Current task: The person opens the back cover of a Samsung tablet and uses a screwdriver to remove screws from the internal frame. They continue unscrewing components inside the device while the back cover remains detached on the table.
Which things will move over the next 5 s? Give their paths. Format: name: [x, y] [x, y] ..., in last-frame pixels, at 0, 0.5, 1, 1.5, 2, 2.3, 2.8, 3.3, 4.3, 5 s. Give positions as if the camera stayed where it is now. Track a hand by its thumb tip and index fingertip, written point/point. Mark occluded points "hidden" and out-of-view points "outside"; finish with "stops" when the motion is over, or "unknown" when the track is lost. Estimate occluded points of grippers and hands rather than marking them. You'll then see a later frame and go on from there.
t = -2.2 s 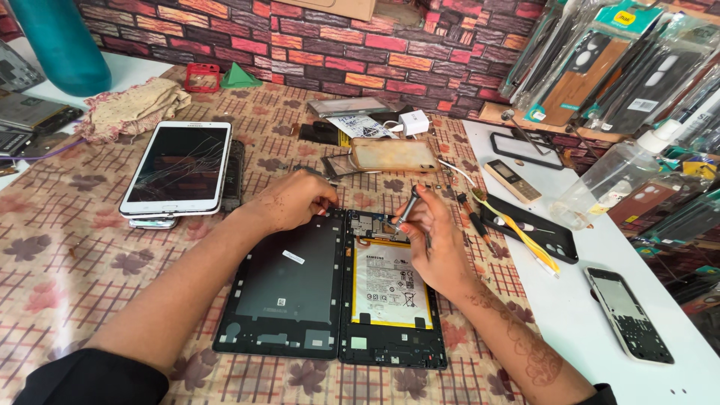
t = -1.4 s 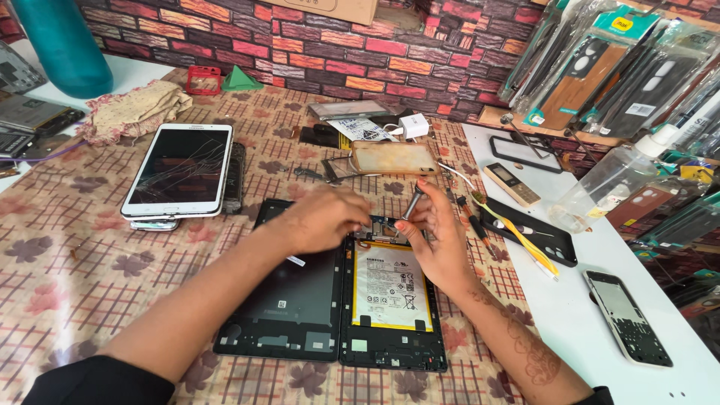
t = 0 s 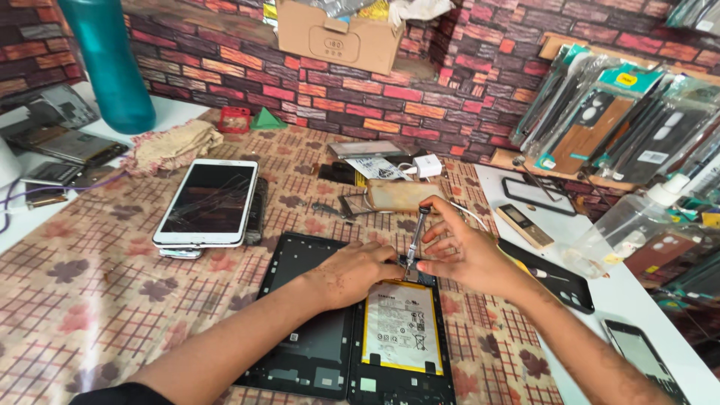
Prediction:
left hand: [381, 283]/[400, 277] [377, 283]/[399, 276] [379, 287]/[398, 278] [378, 285]/[398, 278] [377, 283]/[399, 278] [379, 283]/[399, 277] [381, 284]/[400, 279] [380, 285]/[399, 278] [382, 281]/[395, 268] [328, 222]/[331, 227]
right hand: [423, 271]/[426, 201] [408, 255]/[422, 210] [411, 264]/[427, 213] [410, 257]/[440, 214] [411, 259]/[438, 219] [416, 259]/[434, 221] [410, 259]/[435, 219] [412, 256]/[433, 216] [423, 256]/[448, 209] [419, 249]/[448, 216]

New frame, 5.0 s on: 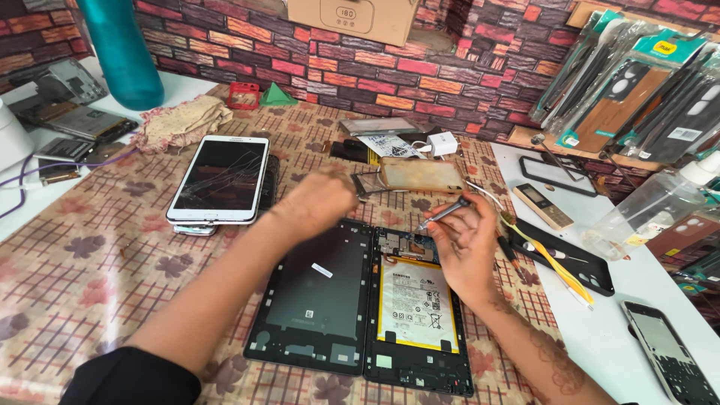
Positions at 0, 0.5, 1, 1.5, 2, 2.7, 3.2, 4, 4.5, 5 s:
silver precision screwdriver: [442, 214] [438, 215] [420, 219] [415, 198] [415, 201] [417, 202] [416, 202] [421, 202] stops
left hand: [339, 202]/[343, 207] [335, 209]/[351, 208] [338, 220]/[359, 214] [332, 221]/[361, 212] [334, 222]/[359, 216] [337, 223]/[363, 213] [341, 224]/[363, 212] [338, 221]/[364, 208] [369, 236]/[377, 222] [385, 241]/[389, 231]
right hand: [433, 228]/[463, 194] [428, 229]/[456, 197] [415, 236]/[430, 197] [396, 215]/[419, 165] [413, 215]/[425, 172] [403, 216]/[428, 176] [405, 218]/[427, 177] [407, 217]/[433, 177] [417, 215]/[444, 172] [425, 215]/[446, 174]

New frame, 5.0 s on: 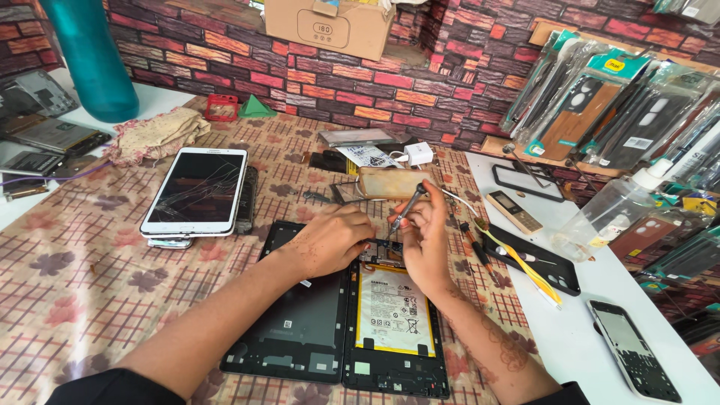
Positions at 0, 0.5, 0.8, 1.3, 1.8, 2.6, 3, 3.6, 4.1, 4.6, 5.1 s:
silver precision screwdriver: [404, 211] [402, 211] [405, 209] [409, 208] [406, 210] [405, 216] [390, 227] stops
left hand: [365, 249]/[368, 239] [357, 245]/[367, 234] [352, 244]/[364, 235] [360, 264]/[367, 256] [362, 261]/[369, 253] [358, 246]/[356, 241] [338, 237]/[338, 232] [326, 235]/[336, 226] [325, 234]/[334, 223] [325, 238]/[326, 231] [337, 240]/[332, 224]
right hand: [404, 222]/[423, 182] [400, 223]/[417, 182] [397, 221]/[421, 180] [399, 216]/[421, 180] [396, 219]/[416, 186] [402, 219]/[427, 186] [388, 230]/[400, 197] [381, 233]/[391, 203] [389, 226]/[400, 194] [385, 230]/[396, 196] [385, 238]/[401, 194]

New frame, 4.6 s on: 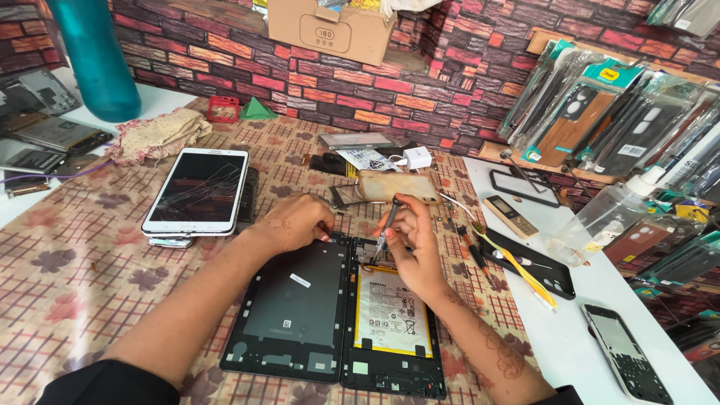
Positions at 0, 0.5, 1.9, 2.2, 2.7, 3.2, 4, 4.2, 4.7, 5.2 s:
left hand: [324, 238]/[325, 231] [336, 241]/[331, 225] [363, 257]/[372, 244] [363, 261]/[372, 249] [362, 263]/[370, 253] [363, 263]/[369, 254] [361, 263]/[370, 251] [362, 264]/[371, 252] [361, 295]/[371, 241] [346, 314]/[370, 244]

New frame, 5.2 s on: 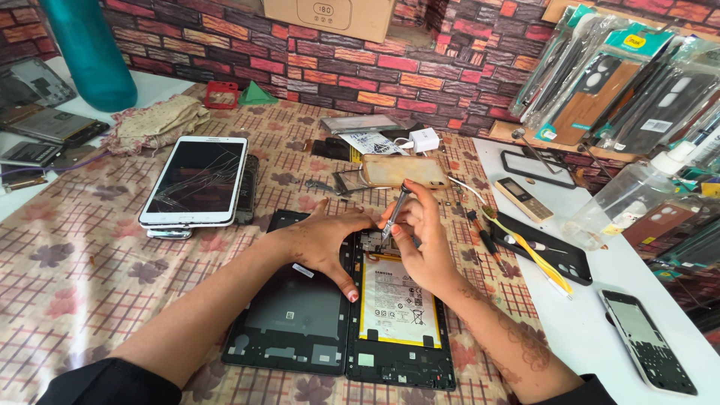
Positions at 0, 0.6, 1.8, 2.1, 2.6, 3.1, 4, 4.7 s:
silver precision screwdriver: [394, 214] [392, 218] [391, 220] [391, 215] [391, 217] [397, 217] [409, 205] [407, 205]
left hand: [349, 304]/[373, 231] [351, 304]/[374, 231] [341, 294]/[350, 225] [342, 296]/[352, 225] [354, 296]/[362, 224] [375, 273]/[378, 241] [350, 236]/[344, 230] [339, 237]/[340, 228]
right hand: [389, 228]/[405, 182] [385, 233]/[399, 192] [384, 236]/[393, 191] [384, 232]/[398, 182] [382, 234]/[398, 187] [393, 227]/[409, 185] [403, 215]/[426, 178] [405, 218]/[423, 180]

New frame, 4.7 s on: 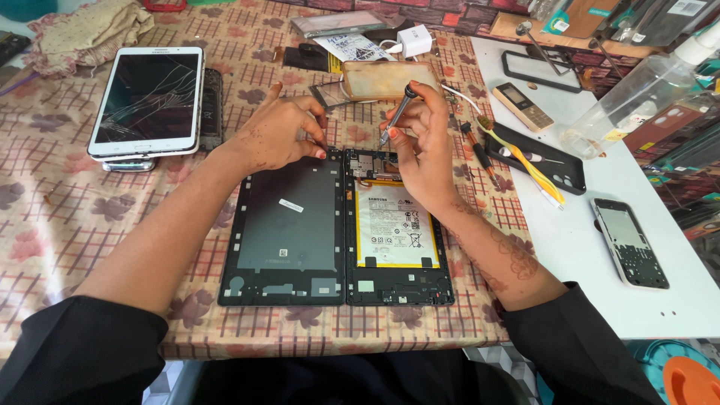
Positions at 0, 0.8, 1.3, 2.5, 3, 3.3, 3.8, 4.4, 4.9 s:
left hand: [320, 158]/[320, 147] [313, 159]/[313, 145] [342, 191]/[347, 147] [344, 209]/[348, 153] [344, 211]/[349, 152] [344, 211]/[360, 161] stops
right hand: [393, 133]/[415, 85] [392, 133]/[415, 86] [391, 130]/[421, 79] [383, 130]/[412, 72] [387, 132]/[417, 76] [384, 135]/[416, 80] [382, 135]/[409, 78] [377, 136]/[406, 82] [382, 133]/[417, 79]

